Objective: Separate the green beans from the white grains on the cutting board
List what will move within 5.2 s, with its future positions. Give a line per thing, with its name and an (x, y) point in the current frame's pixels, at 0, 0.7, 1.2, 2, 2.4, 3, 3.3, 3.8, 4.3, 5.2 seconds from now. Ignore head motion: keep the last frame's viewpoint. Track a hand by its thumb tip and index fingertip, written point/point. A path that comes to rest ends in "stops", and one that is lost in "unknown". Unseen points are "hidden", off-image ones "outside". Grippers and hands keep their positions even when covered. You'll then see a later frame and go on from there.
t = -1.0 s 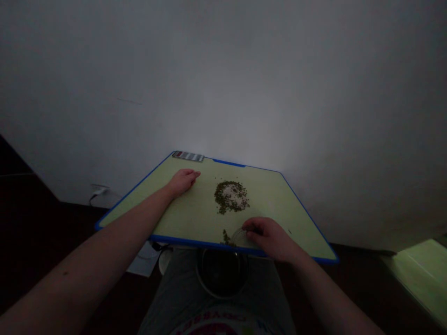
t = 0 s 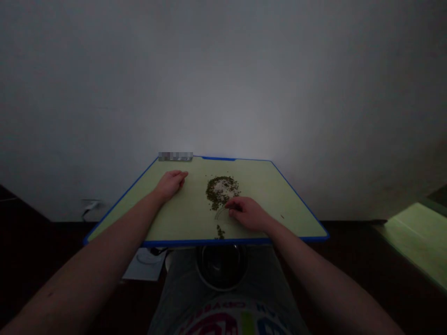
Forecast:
clear plastic scraper: (224, 215) (233, 227) (229, 222) (227, 230) (232, 230) (218, 231) (226, 235) (249, 213) (251, 202) (258, 195)
right hand: (232, 213)/(225, 208) (240, 223)/(232, 220) (235, 219)/(228, 216) (236, 226)/(228, 223) (239, 225)/(231, 222) (223, 227)/(214, 225) (231, 231)/(222, 228) (255, 213)/(251, 207) (256, 201)/(254, 195) (266, 195)/(264, 190)

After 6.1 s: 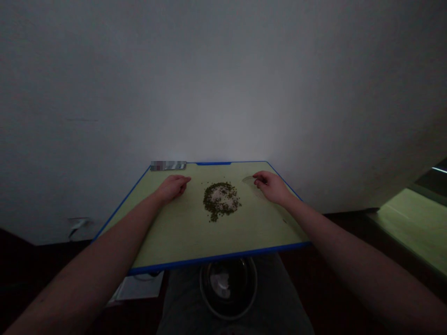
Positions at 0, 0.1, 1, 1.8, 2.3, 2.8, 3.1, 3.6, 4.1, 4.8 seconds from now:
clear plastic scraper: (250, 181) (248, 179) (219, 168) (233, 179) (241, 184) (246, 175) (244, 181) (244, 190) (248, 203) (249, 192)
right hand: (257, 182)/(253, 178) (256, 179)/(251, 175) (224, 165)/(218, 165) (238, 176)/(231, 176) (247, 182)/(239, 181) (251, 177)/(248, 172) (253, 184)/(247, 176) (254, 194)/(244, 185) (262, 207)/(249, 199) (260, 196)/(251, 187)

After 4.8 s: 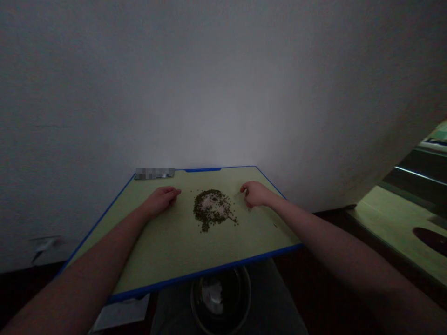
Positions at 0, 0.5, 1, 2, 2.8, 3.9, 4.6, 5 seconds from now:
clear plastic scraper: (240, 198) (243, 212) (242, 212) (244, 214) (244, 216) (245, 224) stops
right hand: (251, 202)/(242, 193) (256, 213)/(243, 208) (256, 212)/(242, 208) (258, 213)/(242, 209) (256, 214)/(243, 211) (258, 224)/(244, 218) (259, 223)/(247, 216) (262, 227)/(248, 219)

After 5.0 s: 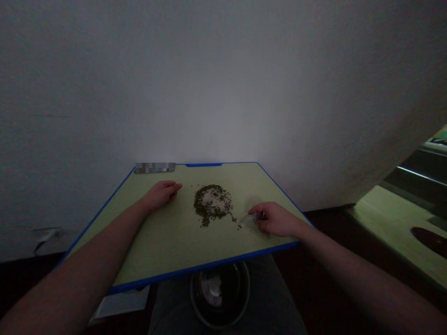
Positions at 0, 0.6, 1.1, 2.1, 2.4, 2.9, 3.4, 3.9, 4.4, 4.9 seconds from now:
clear plastic scraper: (248, 221) (251, 219) (246, 218) (244, 214) (243, 214) (243, 212) (245, 209) (240, 210) (250, 203) (249, 204)
right hand: (263, 223)/(249, 215) (264, 222)/(252, 213) (257, 220)/(245, 212) (257, 215)/(245, 208) (257, 216)/(246, 208) (256, 215)/(245, 206) (258, 211)/(248, 203) (251, 211)/(242, 203) (260, 205)/(251, 196) (259, 207)/(251, 198)

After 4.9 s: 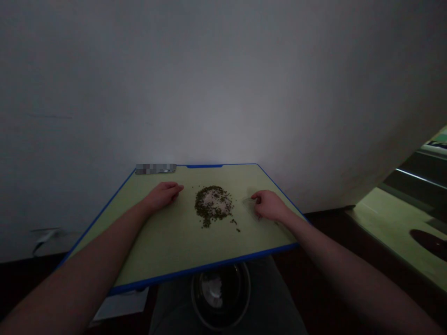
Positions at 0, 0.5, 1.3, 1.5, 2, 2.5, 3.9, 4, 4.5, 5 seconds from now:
clear plastic scraper: (249, 205) (241, 198) (239, 210) (236, 212) (233, 236) (233, 247) (228, 252) (227, 246) (228, 229) (226, 232)
small bunch of green beans: (235, 225) (235, 225) (235, 225) (235, 225) (231, 245) (225, 257) hidden hidden hidden hidden
right hand: (260, 208)/(252, 200) (251, 198)/(242, 192) (251, 208)/(239, 204) (248, 209)/(235, 205) (247, 232)/(232, 228) (249, 248)/(237, 254) (240, 246)/(222, 245) (238, 240)/(222, 237) (239, 232)/(229, 219) (234, 231)/(226, 223)

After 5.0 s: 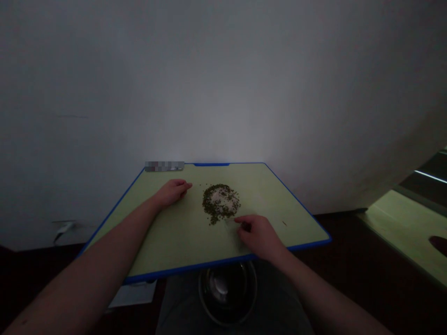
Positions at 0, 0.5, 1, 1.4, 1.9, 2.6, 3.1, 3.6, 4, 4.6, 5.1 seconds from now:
clear plastic scraper: (233, 230) (236, 229) (244, 228) (227, 233) (242, 230) (255, 226) (252, 219) (265, 200) (249, 206) (253, 215) (249, 214)
right hand: (241, 229)/(233, 221) (242, 227)/(236, 219) (250, 225)/(244, 218) (234, 229)/(225, 220) (246, 226)/(240, 218) (258, 222)/(253, 215) (259, 217)/(253, 210) (269, 201)/(263, 195) (255, 205)/(248, 200) (261, 214)/(255, 207) (258, 214)/(248, 206)

